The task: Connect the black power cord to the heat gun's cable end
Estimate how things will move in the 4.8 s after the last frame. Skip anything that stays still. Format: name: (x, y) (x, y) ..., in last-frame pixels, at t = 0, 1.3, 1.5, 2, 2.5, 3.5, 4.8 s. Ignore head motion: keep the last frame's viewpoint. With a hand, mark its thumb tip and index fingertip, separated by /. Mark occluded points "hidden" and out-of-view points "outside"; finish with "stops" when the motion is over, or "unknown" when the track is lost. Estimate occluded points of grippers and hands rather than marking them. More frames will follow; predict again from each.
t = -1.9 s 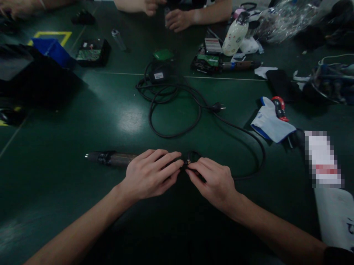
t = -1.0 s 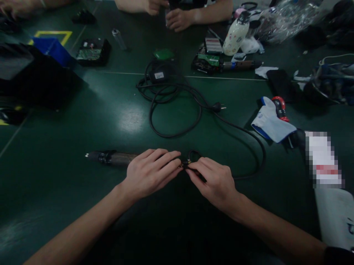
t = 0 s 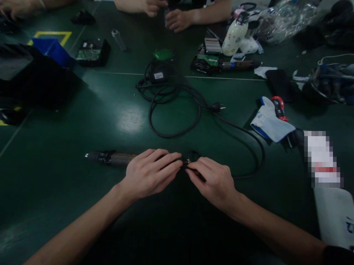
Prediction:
black and brown heat gun: (133, 160) (133, 160) (133, 160) (133, 160) (130, 161) (26, 160) (121, 145)
black power cord with adapter and plug: (200, 112) (200, 112) (200, 112) (200, 112) (201, 112) (169, 111) (199, 111)
left hand: (177, 170)/(182, 162) (176, 167)/(180, 161) (178, 169)/(181, 160) (177, 169)/(183, 163) (177, 166)/(179, 161) (80, 120)/(71, 118) (172, 166)/(167, 158)
right hand: (189, 169)/(188, 168) (189, 170)/(187, 168) (189, 170)/(187, 168) (189, 172)/(184, 169) (188, 171)/(185, 166) (198, 166)/(191, 164) (193, 170)/(186, 164)

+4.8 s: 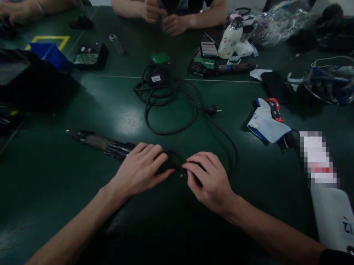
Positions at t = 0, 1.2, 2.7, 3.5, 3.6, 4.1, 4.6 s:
black and brown heat gun: (117, 149) (130, 166) (130, 162) stops
left hand: (169, 169)/(164, 160) (168, 173)/(169, 154) (178, 169)/(180, 160) stops
right hand: (190, 172)/(183, 167) (186, 174)/(184, 174) (187, 168)/(192, 175) (187, 171)/(194, 178) (186, 172)/(193, 176) (190, 172)/(188, 170) (186, 173)/(188, 175)

